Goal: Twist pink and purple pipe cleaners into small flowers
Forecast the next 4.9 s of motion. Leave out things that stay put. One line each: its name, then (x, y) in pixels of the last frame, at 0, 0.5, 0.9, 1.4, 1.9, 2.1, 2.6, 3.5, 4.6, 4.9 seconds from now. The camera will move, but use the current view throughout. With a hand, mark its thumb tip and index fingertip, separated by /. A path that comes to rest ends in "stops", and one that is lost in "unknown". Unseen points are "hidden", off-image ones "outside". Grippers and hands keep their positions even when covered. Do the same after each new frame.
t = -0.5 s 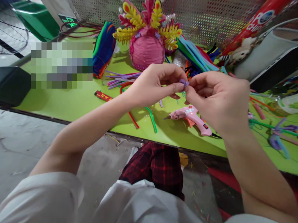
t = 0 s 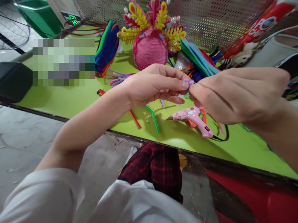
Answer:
purple pipe cleaner flower: (188, 83) (196, 69) (191, 81) (191, 75) (190, 84) (192, 77) (189, 81) (190, 78) (189, 78) (190, 81)
left hand: (188, 87)/(190, 89) (199, 78)/(190, 65) (197, 88)/(191, 76) (195, 81)/(186, 86) (188, 89)/(181, 93) (189, 82)/(185, 87) (187, 88)/(180, 92) (192, 82)/(179, 92) (197, 66)/(176, 86) (199, 73)/(179, 87)
right hand: (184, 95)/(191, 99) (209, 64)/(207, 70) (187, 87)/(193, 85) (190, 78)/(192, 82) (186, 88)/(190, 92) (188, 79)/(191, 88) (187, 87)/(191, 88) (182, 90)/(187, 92) (187, 82)/(191, 86) (180, 85)/(187, 87)

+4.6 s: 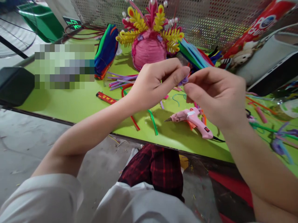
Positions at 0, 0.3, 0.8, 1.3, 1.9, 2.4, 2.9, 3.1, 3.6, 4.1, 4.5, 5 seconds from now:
purple pipe cleaner flower: (185, 80) (186, 83) (193, 74) (193, 77) (193, 80) (191, 81) (188, 87) (191, 85) (187, 92) (189, 79) (189, 86) (186, 89)
left hand: (193, 67)/(173, 87) (195, 74)/(176, 89) (199, 83)/(180, 87) (191, 82)/(178, 88) (194, 83)/(179, 92) (189, 85)/(182, 89) (187, 91)/(180, 96) (191, 84)/(180, 94) (189, 88)/(176, 97) (192, 77)/(182, 89) (195, 87)/(182, 96) (190, 87)/(177, 96)
right hand: (184, 83)/(188, 88) (176, 87)/(183, 88) (186, 80)/(191, 84) (186, 79)/(194, 87) (182, 86)/(190, 91) (189, 84)/(193, 90) (183, 94)/(190, 94) (184, 90)/(194, 92) (183, 103)/(193, 103) (197, 81)/(195, 79) (189, 91)/(190, 90) (190, 101)/(185, 105)

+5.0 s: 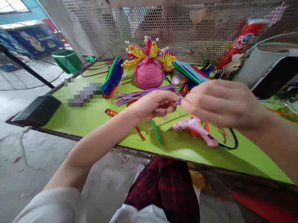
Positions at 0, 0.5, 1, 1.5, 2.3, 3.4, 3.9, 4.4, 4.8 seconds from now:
purple pipe cleaner flower: (179, 100) (183, 95) (183, 94) (181, 100) (182, 98) (181, 93) (182, 101) stops
left hand: (182, 99)/(173, 107) (187, 99)/(179, 105) (189, 98)/(182, 106) (188, 103)/(177, 102) (185, 96)/(177, 101) (186, 96)/(173, 100) (187, 103)/(174, 108) (183, 94)/(176, 105) (182, 101)/(176, 100)
right hand: (185, 111)/(180, 114) (185, 96)/(184, 99) (182, 95)/(183, 99) (182, 101)/(185, 106) (180, 99)/(183, 104) (177, 98)/(183, 102) (177, 106)/(181, 108) (181, 107)/(181, 108) (182, 104)/(183, 104)

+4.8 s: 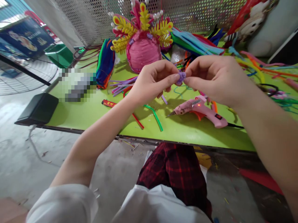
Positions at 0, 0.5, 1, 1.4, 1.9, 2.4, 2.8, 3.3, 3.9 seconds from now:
purple pipe cleaner flower: (181, 77) (180, 72) (180, 68) (180, 73) (178, 80) (178, 64) (180, 65) (180, 67) (179, 65)
left hand: (183, 76)/(176, 77) (176, 70)/(175, 75) (178, 70)/(172, 77) (184, 76)/(173, 84) (177, 75)/(170, 84) (176, 59)/(173, 73) (180, 60)/(174, 75) (180, 64)/(175, 79) (178, 63)/(176, 78)
right hand: (183, 81)/(185, 81) (179, 73)/(184, 78) (176, 72)/(183, 78) (176, 77)/(182, 82) (168, 92)/(189, 96) (176, 66)/(181, 70) (174, 71)/(180, 73) (174, 73)/(181, 75) (175, 71)/(179, 73)

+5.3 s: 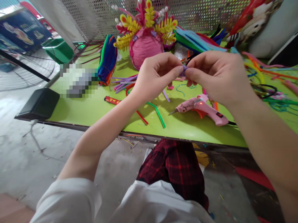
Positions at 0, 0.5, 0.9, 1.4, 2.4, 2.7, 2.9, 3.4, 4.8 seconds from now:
purple pipe cleaner flower: (183, 70) (182, 75) (184, 67) (182, 80) (181, 86) (184, 86) (184, 77) (185, 74) (184, 72)
left hand: (183, 69)/(181, 72) (184, 72)/(179, 75) (179, 68)/(175, 72) (177, 85)/(178, 84) (181, 85)/(176, 85) (183, 84)/(179, 86) (185, 82)/(181, 82) (184, 79)/(181, 80) (182, 74)/(180, 79)
right hand: (180, 73)/(184, 74) (185, 70)/(185, 77) (183, 68)/(187, 73) (182, 82)/(188, 85) (181, 85)/(184, 89) (184, 86)/(186, 87) (184, 78)/(190, 82) (188, 74)/(191, 78) (185, 74)/(190, 82)

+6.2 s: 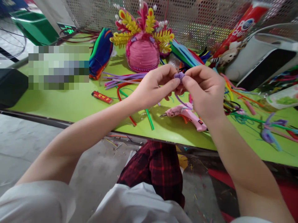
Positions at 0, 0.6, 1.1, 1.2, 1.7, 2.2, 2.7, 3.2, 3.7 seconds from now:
purple pipe cleaner flower: (179, 76) (180, 82) (186, 75) (185, 77) (182, 78) (180, 81) (181, 81) (178, 78) (174, 84)
left hand: (181, 82)/(177, 86) (184, 86)/(179, 86) (186, 77)/(182, 81) (186, 77)/(180, 84) (186, 85)/(179, 88) (180, 86)/(174, 93) (183, 88)/(176, 91) (183, 86)/(177, 86) (177, 98)/(177, 91)
right hand: (181, 77)/(184, 84) (180, 82)/(184, 83) (185, 77)/(188, 79) (183, 79)/(186, 81) (180, 81)/(184, 86) (180, 85)/(182, 88) (179, 85)/(185, 88) (182, 76)/(183, 82) (177, 81)/(181, 86)

